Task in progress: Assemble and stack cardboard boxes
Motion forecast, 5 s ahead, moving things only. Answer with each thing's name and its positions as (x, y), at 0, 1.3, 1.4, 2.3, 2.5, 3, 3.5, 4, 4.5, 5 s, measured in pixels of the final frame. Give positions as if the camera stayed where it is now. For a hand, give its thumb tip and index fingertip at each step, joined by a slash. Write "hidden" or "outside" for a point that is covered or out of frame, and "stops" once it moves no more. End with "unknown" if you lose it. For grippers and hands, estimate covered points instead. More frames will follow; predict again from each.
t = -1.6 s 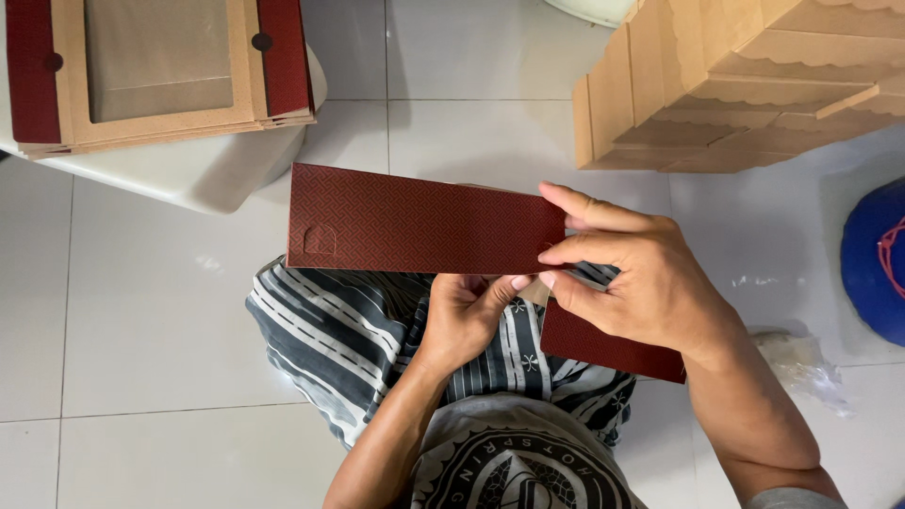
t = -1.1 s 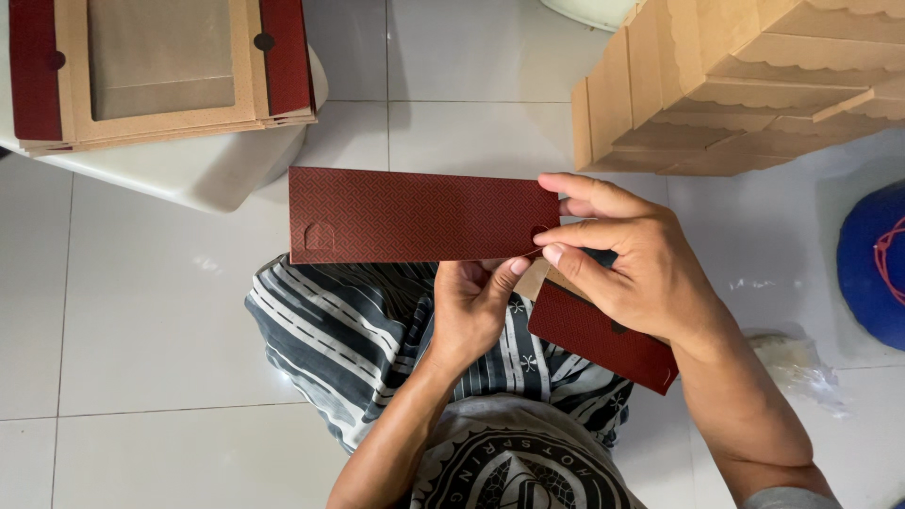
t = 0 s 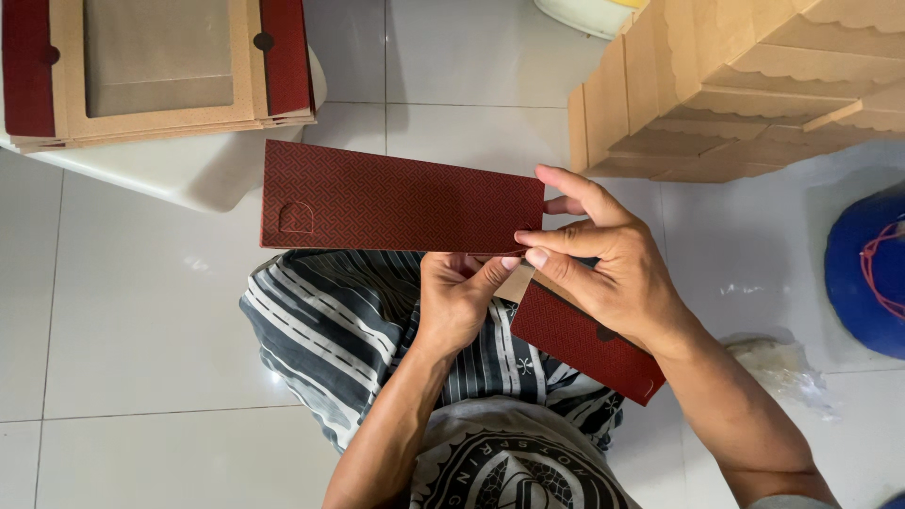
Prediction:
red and tan windowed cardboard box: (438, 226) (450, 239) (456, 240) (511, 310) (570, 280) (508, 160) (466, 215) (429, 212) (417, 211) (437, 267)
left hand: (516, 257)/(522, 244) (533, 267)/(529, 241) (543, 266)/(530, 244) (402, 172)/(411, 184) (395, 187)/(407, 190) (584, 308)/(536, 222) (520, 274)/(517, 207) (454, 239)/(471, 210) (473, 242)/(475, 213) (528, 250)/(509, 226)
right hand: (535, 250)/(518, 231) (528, 259)/(534, 187) (535, 235)/(539, 192) (576, 281)/(600, 206) (643, 219)/(643, 165) (610, 180)/(572, 177) (580, 211)/(541, 205) (522, 304)/(523, 227) (595, 283)/(545, 230) (567, 256)/(561, 217)

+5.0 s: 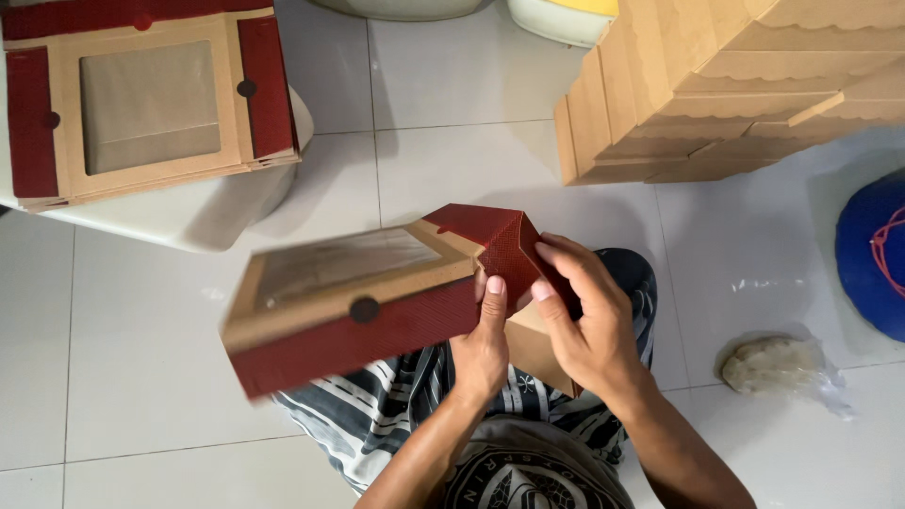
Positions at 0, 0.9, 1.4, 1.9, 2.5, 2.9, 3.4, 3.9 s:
red and tan windowed cardboard box: (417, 297) (425, 295) (407, 319) (409, 330) (410, 340) (402, 348) (389, 334) (415, 301)
left hand: (506, 274)/(489, 249) (522, 293)/(515, 270) (529, 304)/(520, 283) (530, 308)/(521, 287) (542, 298)/(547, 280) (526, 295)/(526, 284) (514, 292)/(520, 282) (509, 277)/(522, 260)
right hand: (541, 280)/(533, 241) (550, 286)/(557, 279) (554, 292)/(556, 293) (556, 293)/(559, 301) (556, 291)/(560, 296) (542, 295)/(550, 303) (541, 299)/(550, 315) (534, 289)/(534, 261)

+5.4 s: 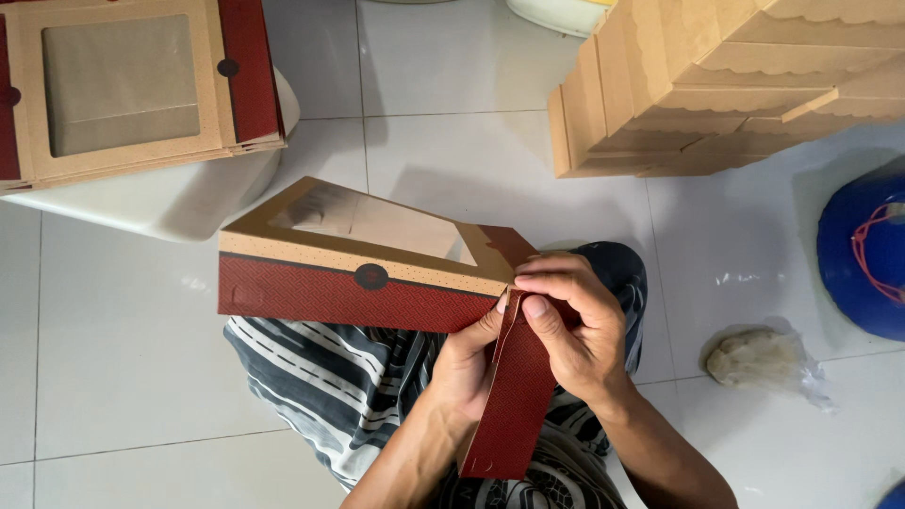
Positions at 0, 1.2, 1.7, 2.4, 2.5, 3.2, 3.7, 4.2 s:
red and tan windowed cardboard box: (424, 290) (432, 289) (450, 294) (456, 249) (439, 250) (419, 259) (557, 265) (526, 308)
left hand: (509, 304)/(527, 281) (517, 307)/(522, 283) (503, 278)/(491, 254) (507, 222)/(489, 205) (508, 228)/(509, 228) (558, 378)/(545, 320) (385, 327)/(249, 134) (350, 269)/(349, 176)
right hand: (532, 302)/(519, 284) (529, 290)/(534, 286) (609, 286)/(595, 225) (536, 382)/(584, 322) (498, 411)/(576, 317) (566, 287)/(568, 235) (628, 253)/(623, 257) (623, 254)/(615, 233)

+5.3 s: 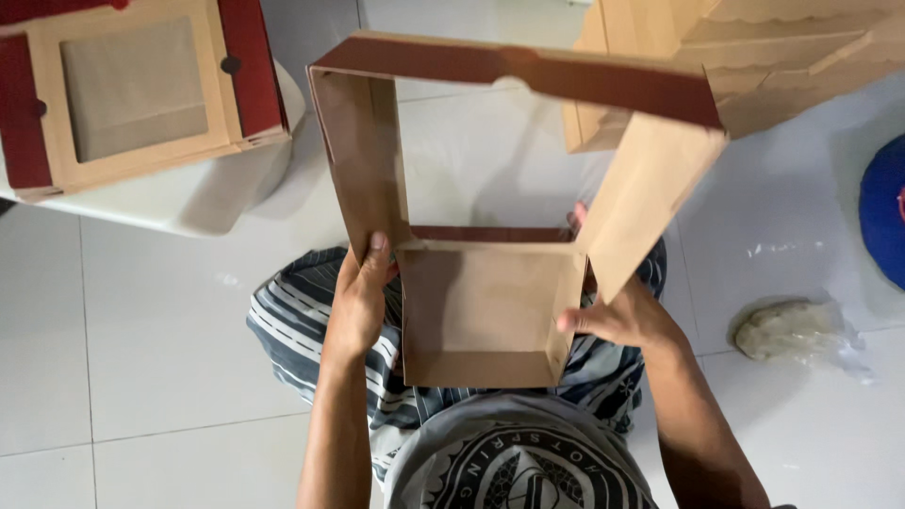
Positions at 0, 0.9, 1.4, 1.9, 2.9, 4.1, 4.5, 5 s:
red and tan windowed cardboard box: (502, 219) (479, 297) (487, 281) (482, 260) (484, 260) (473, 249) (470, 247) (471, 237)
left hand: (380, 237)/(382, 211) (401, 303)/(411, 242) (415, 282)/(410, 254) (404, 265)/(399, 241) (417, 289)/(400, 254) (406, 302)/(383, 248) (408, 295)/(384, 249) (406, 290)/(388, 247)
right hand: (553, 329)/(581, 213) (574, 282)/(553, 245) (573, 273)/(565, 249) (563, 279)/(575, 258) (560, 301)/(561, 298) (566, 304)/(550, 273) (562, 293)/(553, 260) (565, 270)/(559, 248)

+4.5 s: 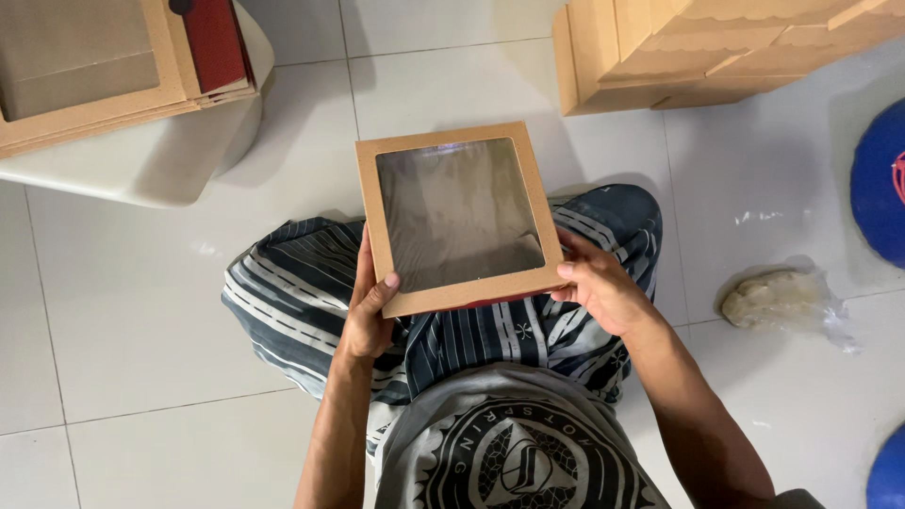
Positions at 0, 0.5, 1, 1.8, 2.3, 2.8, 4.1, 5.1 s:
red and tan windowed cardboard box: (460, 219) (458, 207) (429, 214) (478, 288) (486, 330) (460, 342) outside outside
left hand: (393, 272)/(365, 221) (391, 265)/(370, 219) (336, 236)/(388, 220) (375, 253)/(367, 186) (374, 294)/(389, 263) (326, 269)/(353, 263) outside (519, 63)/(537, 52)
right hand: (557, 268)/(546, 231) (560, 243)/(552, 218) (524, 319)/(541, 216) (575, 249)/(577, 161) (608, 273)/(578, 221) (560, 376)/(546, 296) outside (822, 107)/(784, 87)

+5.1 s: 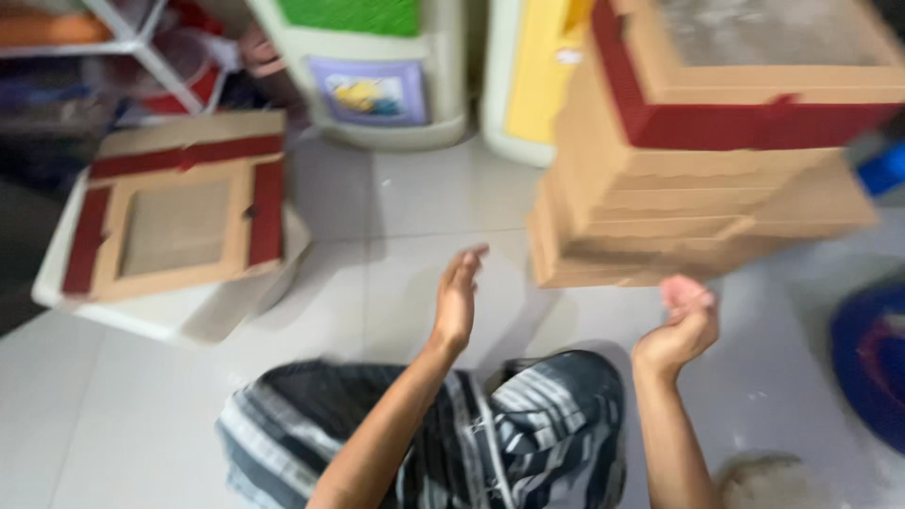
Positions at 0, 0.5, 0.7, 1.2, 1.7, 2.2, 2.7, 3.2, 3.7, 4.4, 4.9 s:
flat red and tan windowed box blank: (177, 215) (177, 215) (177, 215) (152, 203) (266, 126) (394, 295) (421, 299) (400, 290) (375, 261) (398, 277) (405, 284)
left hand: (468, 256)/(488, 247) (305, 362)/(318, 356) (306, 366)/(314, 363) (313, 367)/(322, 369) (320, 370)/(322, 363) (272, 289)/(335, 291) (340, 304)/(348, 285) (318, 294)/(327, 275) (291, 272)/(313, 278) (354, 296)/(346, 269) (398, 330)/(394, 304)
right hand: (708, 300)/(678, 282) (358, 285)/(361, 276) (251, 265)/(251, 233) (203, 254)/(216, 242) (359, 168)/(373, 182) (449, 359)/(449, 348) (457, 307)/(465, 292) (432, 261)/(452, 254) (456, 287)/(457, 291) (412, 362)/(424, 348) (406, 356)/(399, 327)

